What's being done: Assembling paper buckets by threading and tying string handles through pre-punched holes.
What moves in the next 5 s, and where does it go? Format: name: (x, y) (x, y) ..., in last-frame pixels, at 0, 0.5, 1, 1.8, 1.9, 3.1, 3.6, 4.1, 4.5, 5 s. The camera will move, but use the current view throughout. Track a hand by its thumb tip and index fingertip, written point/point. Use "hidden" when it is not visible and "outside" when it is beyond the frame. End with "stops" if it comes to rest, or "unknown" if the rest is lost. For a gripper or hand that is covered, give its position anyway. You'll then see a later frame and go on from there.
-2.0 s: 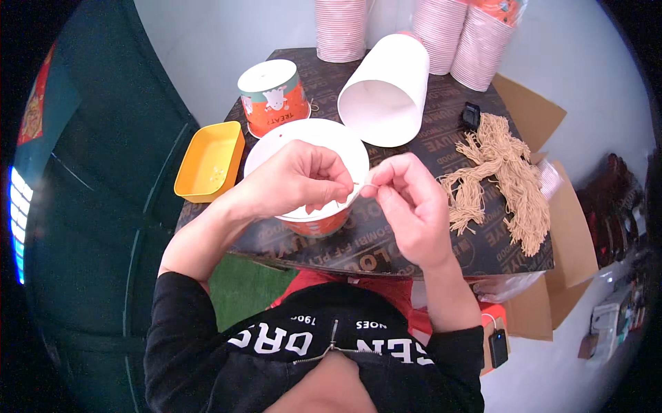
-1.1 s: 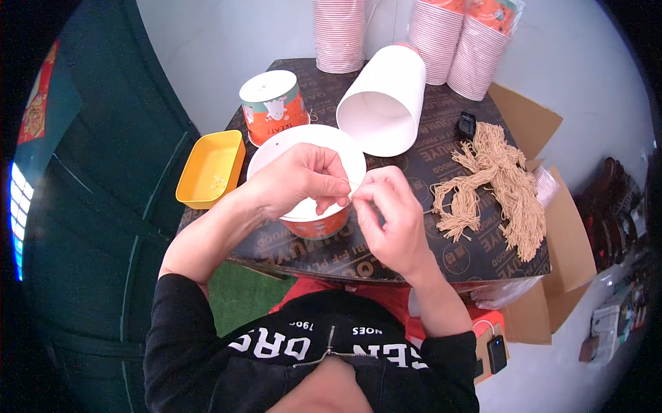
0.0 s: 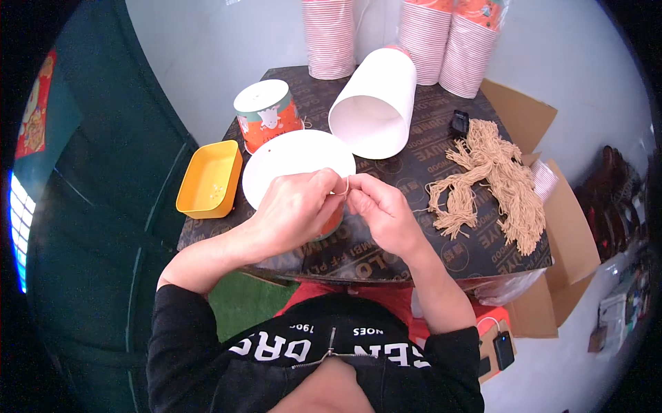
orange Halloween paper bucket: (300, 181) (303, 180) (299, 178) (305, 180) (304, 181) (311, 180) (311, 180) (311, 181) (315, 186) (295, 188)
tan string handle: (345, 188) (355, 183) (348, 191) (341, 199) (339, 201) (340, 201) (366, 209) (373, 211) (392, 212) (387, 217)
left hand: (337, 198)/(331, 190) (334, 194)/(329, 191) (324, 179)/(319, 179) (325, 211)/(322, 206) (326, 211)/(323, 207) (331, 202)/(330, 196) (325, 201)/(323, 200) (311, 195)/(307, 197) (251, 174)/(281, 164) (327, 228)/(330, 213)
right hand: (349, 196)/(338, 188) (349, 205)/(353, 199) (353, 207)/(355, 205) (348, 193)/(349, 190) (348, 196)/(349, 193) (350, 200)/(342, 200) (390, 206)/(387, 192) (405, 208)/(400, 198) (418, 212)/(405, 224) (422, 238)/(406, 251)

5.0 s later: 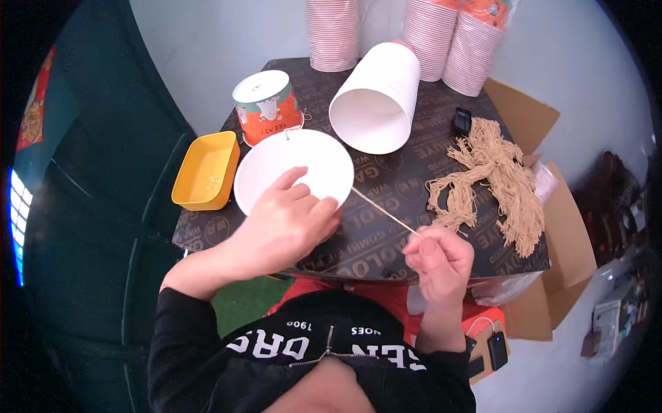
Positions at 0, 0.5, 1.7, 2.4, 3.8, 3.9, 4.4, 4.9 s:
orange Halloween paper bucket: (295, 181) (314, 176) (314, 176) (314, 176) (308, 176) stops
tan string handle: (388, 214) (409, 195) (369, 193) (369, 181) (361, 169) (363, 171) (364, 180) (339, 167)
left hand: (326, 223)/(330, 208) (367, 256)/(367, 235) (320, 243)/(317, 242) (300, 234)/(299, 237) (326, 207)/(322, 209) (323, 202)/(320, 205) (335, 202)/(337, 205) (346, 204)/(346, 203)
right hand: (423, 237)/(407, 249) (420, 202)/(408, 213) (346, 244)/(347, 246) (342, 230)/(347, 240) (343, 222)/(346, 223) (342, 224)/(347, 221) (365, 212)/(364, 201) (351, 172)/(344, 155)

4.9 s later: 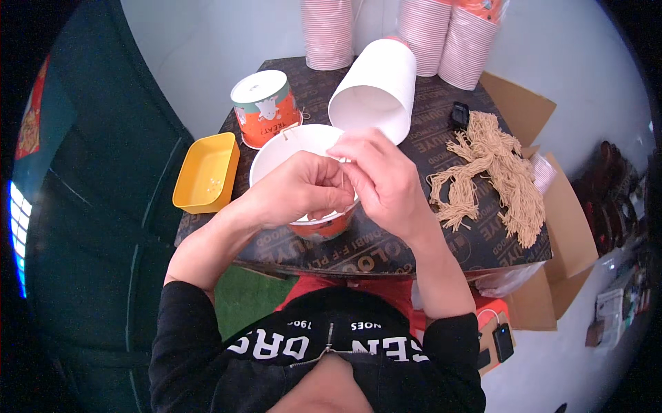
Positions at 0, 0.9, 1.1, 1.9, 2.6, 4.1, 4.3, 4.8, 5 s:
tan string handle: (339, 165) (347, 179) (345, 180) (345, 184) (346, 190) (343, 186) (334, 190) stops
left hand: (348, 202)/(347, 202) (347, 201)/(344, 199) (346, 196)/(340, 194) (341, 203)/(339, 194) (338, 197)/(332, 191) (337, 188)/(330, 188) (326, 181)/(320, 182) (326, 177)/(317, 181) (325, 178)/(314, 181)
right hand: (351, 170)/(344, 154) (354, 199)/(359, 193) (355, 199)/(361, 194) (360, 194)/(358, 189) (355, 198)/(354, 193) (355, 197)/(359, 194) (357, 212)/(360, 210) (348, 206)/(352, 202) (351, 208)/(355, 209)

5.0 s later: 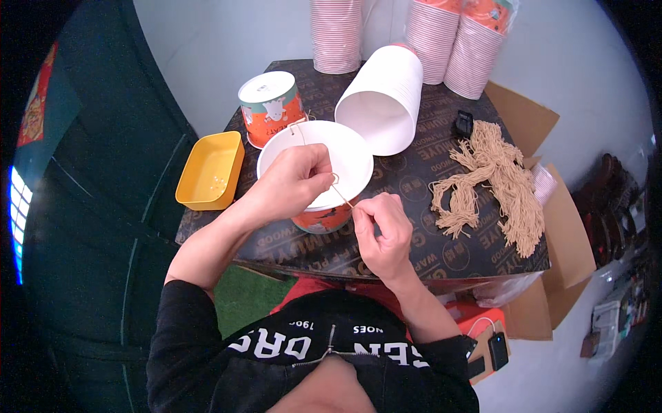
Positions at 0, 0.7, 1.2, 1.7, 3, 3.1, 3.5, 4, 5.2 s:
orange Halloween paper bucket: (316, 174) (314, 174) (314, 177) (312, 177) (317, 178) (318, 178) (318, 177) (319, 179) (218, 114)
tan string handle: (337, 190) (344, 192) (337, 174) (331, 171) (332, 167) (333, 167) (334, 168) (351, 164) hidden
left hand: (331, 180)/(320, 182) (337, 196)/(332, 193) (326, 205)/(324, 201) (325, 221)/(329, 218) (310, 222)/(321, 212) (312, 223)/(324, 212) (323, 217)/(327, 214) (311, 225)/(316, 226) (176, 104)/(169, 114)
right hand: (355, 211)/(359, 212) (346, 204)/(351, 198) (345, 206)/(352, 204) (345, 205)/(353, 203) (340, 216)/(343, 217) (339, 217)/(342, 217) (338, 214)/(342, 215) (363, 191)/(368, 193) (434, 223)/(429, 210)

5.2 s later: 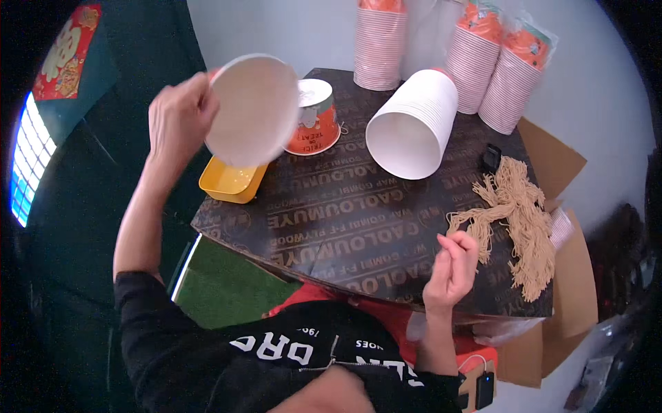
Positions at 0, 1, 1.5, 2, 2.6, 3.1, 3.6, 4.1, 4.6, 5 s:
orange Halloween paper bucket: (249, 110) (306, 85) (320, 89) (327, 89) (325, 107) stops
orange Halloween paper bucket: (403, 145) (403, 145) (403, 145) (403, 145) (403, 145) (403, 145) (404, 147) (396, 154) (387, 168) (349, 181)
left hand: (210, 94)/(202, 103) (316, 102)/(311, 102) (327, 106)/(321, 104) (334, 132)/(328, 125) (276, 139)/(267, 138) (358, 139)/(355, 128) (366, 138)/(358, 139) (361, 133)/(354, 134) (354, 120)/(379, 116) (340, 112)/(358, 139)
right hand: (444, 252)/(441, 238) (431, 259)/(427, 255) (341, 206)/(336, 176) (323, 167)/(329, 148) (364, 196)/(364, 186) (437, 163)/(447, 156) (437, 167)/(445, 166) (434, 181)/(441, 194) (448, 173)/(429, 186) (421, 178)/(399, 194)

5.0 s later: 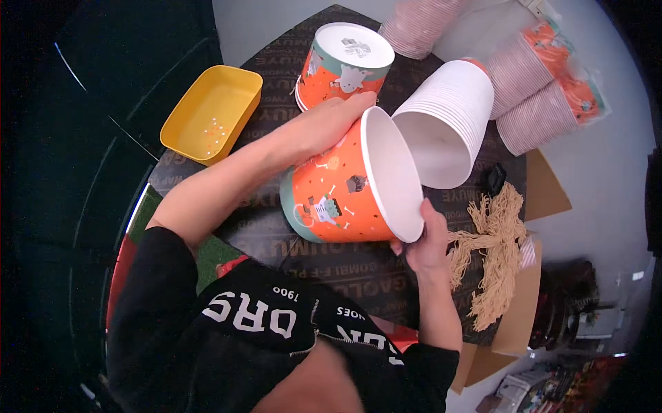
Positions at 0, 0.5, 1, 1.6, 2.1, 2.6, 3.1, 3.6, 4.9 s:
orange Halloween paper bucket: (352, 181) (347, 180) (364, 181) (365, 185) (367, 188) (370, 178) (387, 167) (389, 170) (349, 173)
left hand: (367, 93)/(376, 130) (391, 178)/(397, 119) (380, 199)/(392, 121) (392, 165)/(395, 121) (392, 174)/(400, 131) (368, 204)/(386, 195) (369, 222)/(382, 206) (365, 222)/(375, 213) (178, 122)/(192, 101)
right hand: (429, 199)/(400, 204) (396, 200)/(375, 210) (418, 214)/(397, 206) (414, 229)/(401, 207) (403, 234)/(398, 209) (391, 233)/(393, 217) (376, 230)/(386, 219) (371, 232)/(384, 222) (416, 219)/(420, 209)

